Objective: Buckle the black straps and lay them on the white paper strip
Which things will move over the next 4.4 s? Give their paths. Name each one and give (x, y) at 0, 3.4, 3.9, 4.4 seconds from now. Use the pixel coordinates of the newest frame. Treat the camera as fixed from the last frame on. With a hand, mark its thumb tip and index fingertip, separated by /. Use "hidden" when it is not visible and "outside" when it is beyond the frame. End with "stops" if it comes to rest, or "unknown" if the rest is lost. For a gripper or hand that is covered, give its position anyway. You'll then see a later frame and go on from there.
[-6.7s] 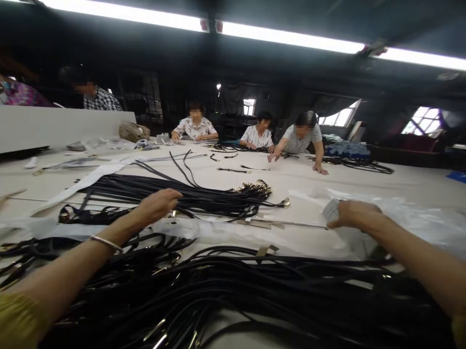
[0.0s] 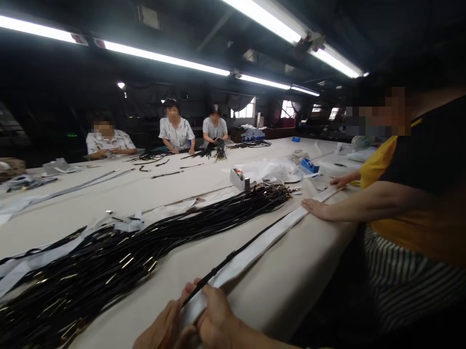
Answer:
black strap with gold clasps: (229, 257) (248, 249) (248, 248) (257, 243)
white paper strip: (251, 252) (253, 246) (207, 281) (290, 225)
left hand: (190, 318)/(190, 289) (246, 256)/(250, 244) (240, 257)/(238, 253) (237, 260)/(237, 248)

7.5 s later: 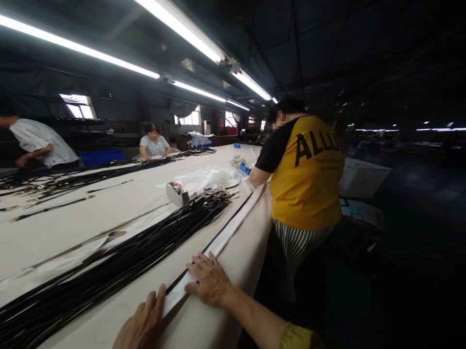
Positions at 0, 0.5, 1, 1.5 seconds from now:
right hand: (186, 287)/(187, 265) (186, 291)/(187, 270) (196, 287)/(192, 270) (188, 290)/(188, 270)

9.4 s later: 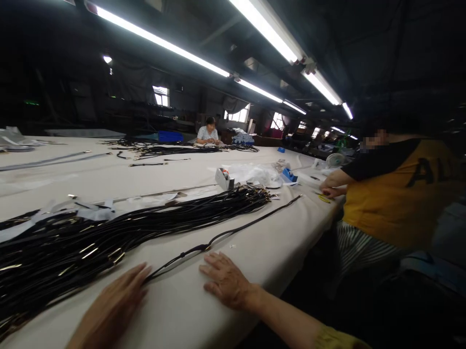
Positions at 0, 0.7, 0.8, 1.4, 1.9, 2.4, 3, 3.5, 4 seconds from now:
large bundle of black straps: (142, 223) (142, 223) (142, 223) (142, 223) (142, 223) (142, 223) (147, 223) (152, 251) (115, 266)
black strap with gold clasps: (215, 239) (230, 238) (227, 238) (231, 239) (233, 231) (222, 259) (143, 298) hidden hidden
left hand: (152, 286)/(161, 267) (172, 280)/(179, 275) (176, 287)/(183, 280) (167, 286)/(171, 285) (149, 290)/(152, 285) (157, 289)/(158, 287) (132, 223)/(125, 222) (135, 266)/(128, 256) (103, 253)/(95, 263)
right hand: (202, 288)/(198, 269) (217, 266)/(212, 246) (211, 268)/(205, 252) (189, 274)/(185, 277) (198, 260)/(204, 266) (163, 283)/(163, 292) (173, 231)/(170, 228) (182, 219)/(181, 219) unknown

